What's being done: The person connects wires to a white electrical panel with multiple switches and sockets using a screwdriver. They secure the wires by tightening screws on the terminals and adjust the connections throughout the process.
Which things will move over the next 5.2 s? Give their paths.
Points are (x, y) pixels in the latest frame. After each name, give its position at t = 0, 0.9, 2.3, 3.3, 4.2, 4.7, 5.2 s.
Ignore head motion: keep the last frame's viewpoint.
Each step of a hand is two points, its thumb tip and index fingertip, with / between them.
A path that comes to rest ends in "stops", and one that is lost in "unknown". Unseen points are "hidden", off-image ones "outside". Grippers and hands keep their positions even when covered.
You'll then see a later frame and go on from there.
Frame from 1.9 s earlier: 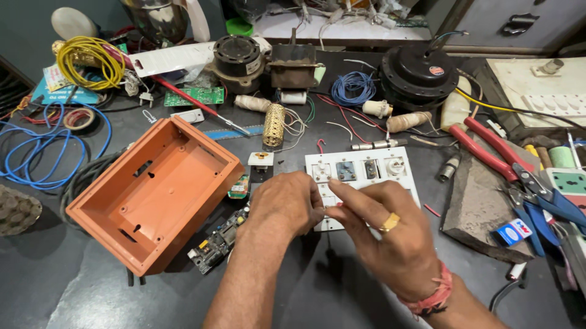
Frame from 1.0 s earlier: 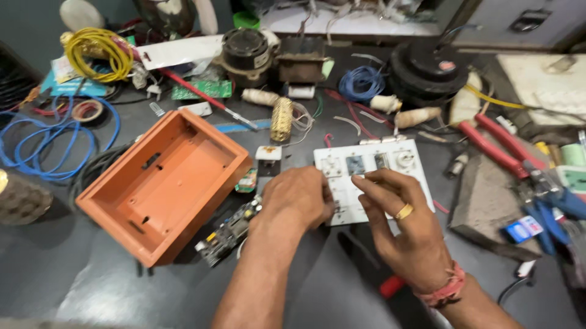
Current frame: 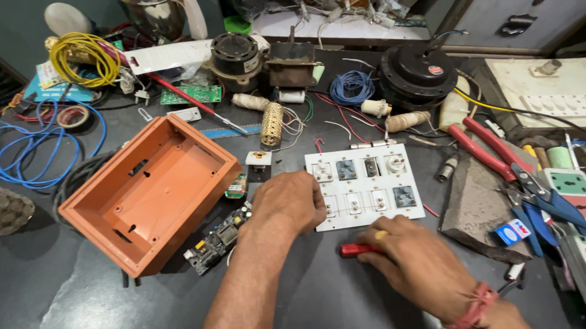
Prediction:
small red-handled screwdriver: (377, 249) (354, 203) (341, 201) (425, 182) (390, 185) (383, 191) (381, 190)
long thin white wire: (231, 254) (233, 254) (234, 253) hidden hidden (255, 265) (257, 263)
left hand: (313, 212)/(314, 206) (313, 212)/(316, 206) (315, 205)/(318, 204) (351, 220)/(351, 198) (343, 208)/(346, 204) stops
right hand: (362, 261)/(357, 240) (359, 218)/(360, 182) (348, 209)/(341, 180) (428, 181)/(450, 144) (388, 193)/(403, 152) (386, 190)/(386, 153) (386, 190)/(384, 152)

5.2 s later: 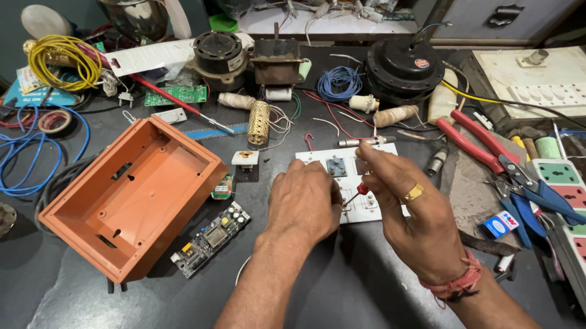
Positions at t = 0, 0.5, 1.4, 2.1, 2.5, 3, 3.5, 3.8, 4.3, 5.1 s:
small red-handled screwdriver: (363, 189) (364, 196) (361, 197) (360, 194) (401, 179) (413, 182) (410, 181) (406, 183) (399, 184) (394, 188)
long thin white wire: (243, 268) (243, 264) (243, 263) (245, 261) (245, 260) (267, 236) stops
left hand: (331, 205)/(330, 201) (331, 205)/(333, 203) (329, 205)/(330, 201) (329, 206)/(331, 203) (332, 209)/(331, 203) (360, 212)/(354, 193) (364, 209)/(361, 200) (366, 212)/(362, 201) stops
right hand: (368, 189)/(364, 150) (368, 188)/(367, 153) (369, 193)/(369, 161) (362, 196)/(362, 162) (408, 172)/(420, 136) (421, 172)/(435, 141) (417, 171)/(429, 139) (410, 175)/(422, 141) (403, 178)/(409, 145) (401, 184)/(403, 152)

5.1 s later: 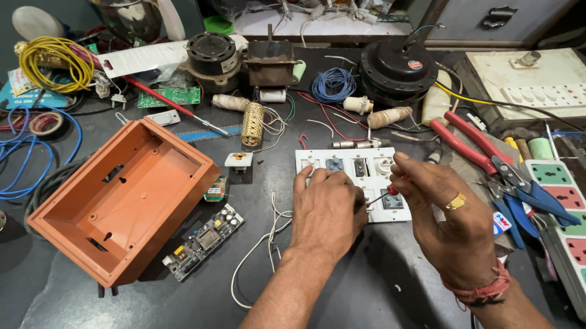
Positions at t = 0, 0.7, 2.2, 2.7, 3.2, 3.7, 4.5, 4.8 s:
small red-handled screwdriver: (391, 190) (393, 190) (391, 195) (394, 197) (402, 205) (403, 200) (430, 194) (414, 194)
right hand: (398, 186)/(400, 154) (403, 185)/(405, 151) (396, 193)/(402, 160) (403, 197)/(405, 163) (410, 198)/(415, 160) (403, 197)/(414, 162) (436, 182)/(445, 161) (421, 187)/(428, 164)

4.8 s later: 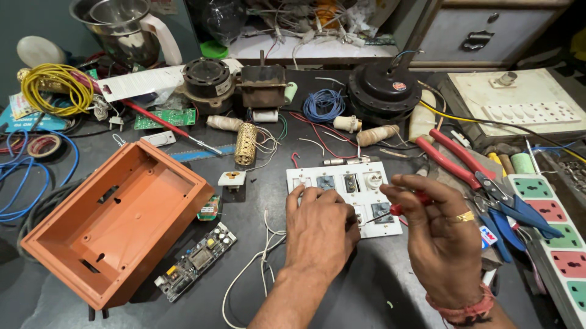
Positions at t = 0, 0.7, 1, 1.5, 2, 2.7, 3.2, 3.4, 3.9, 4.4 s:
small red-handled screwdriver: (396, 209) (386, 206) (378, 208) (386, 209) (383, 209) (380, 209) (381, 208) (381, 210) (403, 202) (404, 210)
left hand: (356, 230)/(351, 220) (355, 230)/(352, 219) (354, 229)/(351, 220) (354, 229)/(350, 220) (353, 228)/(350, 220) (354, 229)/(350, 220) (355, 229)/(350, 220) (353, 229)/(350, 220) (353, 226)/(351, 219) (273, 229)/(260, 218)
right hand: (403, 203)/(408, 180) (390, 199)/(403, 178) (386, 205)/(389, 168) (379, 206)/(391, 176) (377, 209)/(389, 173) (380, 211)/(389, 172) (382, 212)/(385, 171) (383, 209)/(384, 174) (412, 185)/(427, 160) (403, 214)/(415, 213)

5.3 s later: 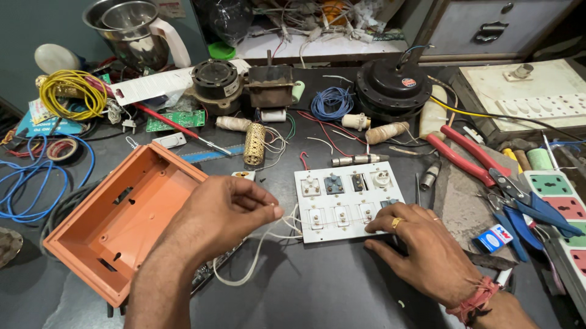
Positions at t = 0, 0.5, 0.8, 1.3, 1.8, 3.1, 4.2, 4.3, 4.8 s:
long thin white wire: (262, 242) (269, 251) (308, 262) (310, 259) (310, 271) (280, 257) (293, 247) stops
left hand: (282, 210)/(268, 215) (309, 202)/(297, 198) (333, 219)/(323, 212) (306, 234)/(287, 222) (315, 264)/(292, 221) (296, 209)/(282, 209) (320, 170)/(317, 186) (313, 164)/(311, 182) (311, 163)/(311, 178)
right hand: (370, 249)/(368, 228) (359, 240)/(359, 225) (327, 254)/(326, 208) (343, 232)/(336, 215) (347, 227)/(341, 222) (359, 226)/(347, 221) (407, 189)/(389, 189) (399, 194)/(384, 194) (362, 222)/(351, 210)

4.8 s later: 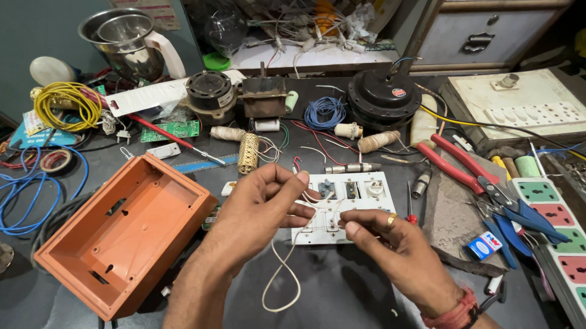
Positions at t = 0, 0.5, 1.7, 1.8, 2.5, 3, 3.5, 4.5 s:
white switch and socket panel: (342, 207) (342, 207) (342, 207) (342, 207) (342, 207) (342, 207) (342, 207) (342, 248)
long thin white wire: (286, 258) (298, 257) (312, 255) (311, 256) (280, 252) (273, 267) (278, 271) (313, 250)
left hand: (302, 176)/(303, 190) (324, 190)/(318, 198) (314, 206)/(316, 200) (319, 204)/(320, 193) (311, 191)/(316, 205) (297, 204)/(291, 207) (302, 206)/(294, 206) (295, 231)/(290, 229)
right hand: (354, 233)/(343, 221) (354, 230)/(343, 221) (402, 201)/(387, 201) (401, 201)/(385, 201) (379, 214)/(366, 221) (370, 229)/(362, 239) (384, 219)/(376, 229) (375, 274)/(379, 267)

